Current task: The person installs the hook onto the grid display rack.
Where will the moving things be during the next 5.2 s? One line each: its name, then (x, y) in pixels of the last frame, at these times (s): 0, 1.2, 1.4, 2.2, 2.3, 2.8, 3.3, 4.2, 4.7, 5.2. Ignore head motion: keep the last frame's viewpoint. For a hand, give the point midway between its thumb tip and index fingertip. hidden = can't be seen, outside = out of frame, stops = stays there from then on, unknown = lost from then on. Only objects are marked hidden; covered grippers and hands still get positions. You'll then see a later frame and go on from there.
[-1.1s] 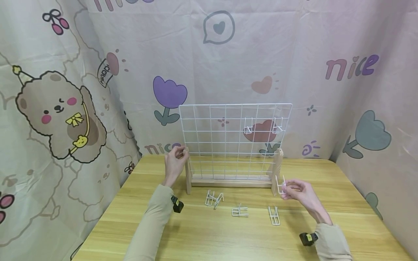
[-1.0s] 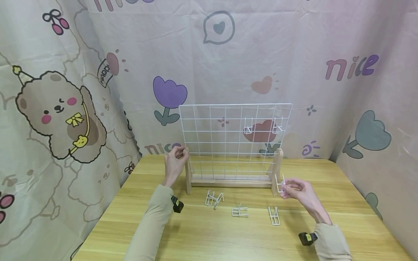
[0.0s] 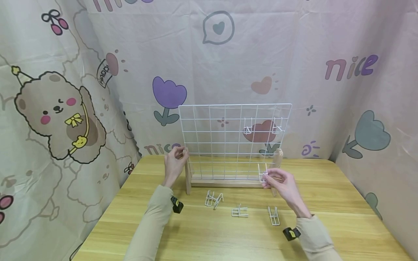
white wire hook: (263, 174) (242, 155) (238, 152) (227, 139) (226, 136) (221, 129) (219, 125) (219, 124) (219, 126) (219, 127)
right hand: (261, 178) (239, 159) (235, 155) (223, 141) (222, 140) (218, 134) (215, 129) (215, 127) (215, 129) (215, 130)

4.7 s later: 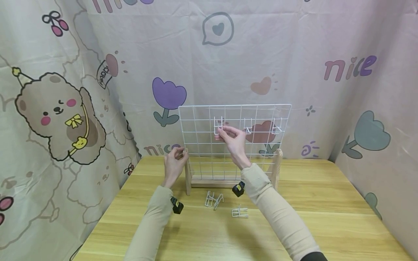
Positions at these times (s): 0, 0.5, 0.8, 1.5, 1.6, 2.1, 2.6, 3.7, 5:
white wire hook: (274, 219) (274, 219) (274, 219) (274, 219) (274, 219) (274, 219) (274, 219) (274, 219) (270, 207)
right hand: (215, 129) (215, 131) (216, 132) (216, 138) (216, 139) (219, 147) (235, 167) (272, 210) (269, 208)

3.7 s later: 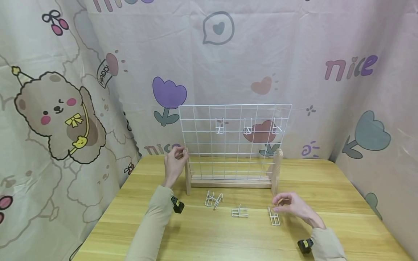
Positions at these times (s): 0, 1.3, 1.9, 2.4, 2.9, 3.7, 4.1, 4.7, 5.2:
white wire hook: (274, 216) (270, 207) (269, 207) (270, 207) (271, 206) (269, 203) (264, 196) (253, 182) (244, 172)
right hand: (272, 209) (269, 207) (270, 209) (271, 209) (271, 208) (268, 207) (262, 199) (251, 185) (241, 175)

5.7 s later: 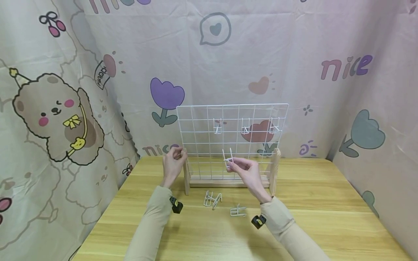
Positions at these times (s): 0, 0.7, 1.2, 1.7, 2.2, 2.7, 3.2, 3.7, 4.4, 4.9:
white wire hook: (229, 159) (208, 145) (200, 136) (192, 129) (188, 126) (188, 124) (188, 127) stops
right hand: (225, 163) (204, 149) (197, 141) (189, 134) (184, 131) (184, 129) (184, 132) (184, 134) (187, 157) (231, 187)

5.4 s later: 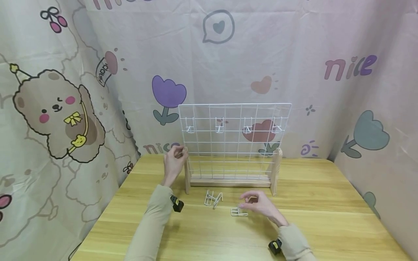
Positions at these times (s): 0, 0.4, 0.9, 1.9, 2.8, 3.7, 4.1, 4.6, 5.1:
white wire hook: (239, 211) (240, 210) (248, 207) (247, 208) (247, 209) (248, 207) (249, 200) (250, 189) (255, 182)
right hand: (237, 205) (236, 206) (245, 201) (248, 210) (248, 213) (249, 211) (249, 206) (250, 194) (253, 186)

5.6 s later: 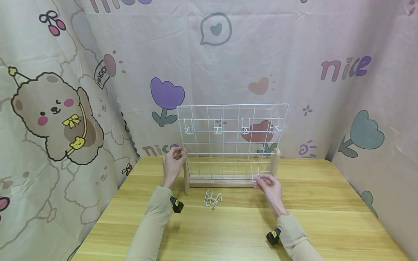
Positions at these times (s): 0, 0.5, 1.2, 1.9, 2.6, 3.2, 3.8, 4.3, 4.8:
white wire hook: (256, 175) (258, 167) (261, 155) (260, 148) stops
right hand: (254, 179) (256, 170) (259, 157) (259, 151) (258, 152) (258, 153) (258, 155) (257, 157) (248, 168)

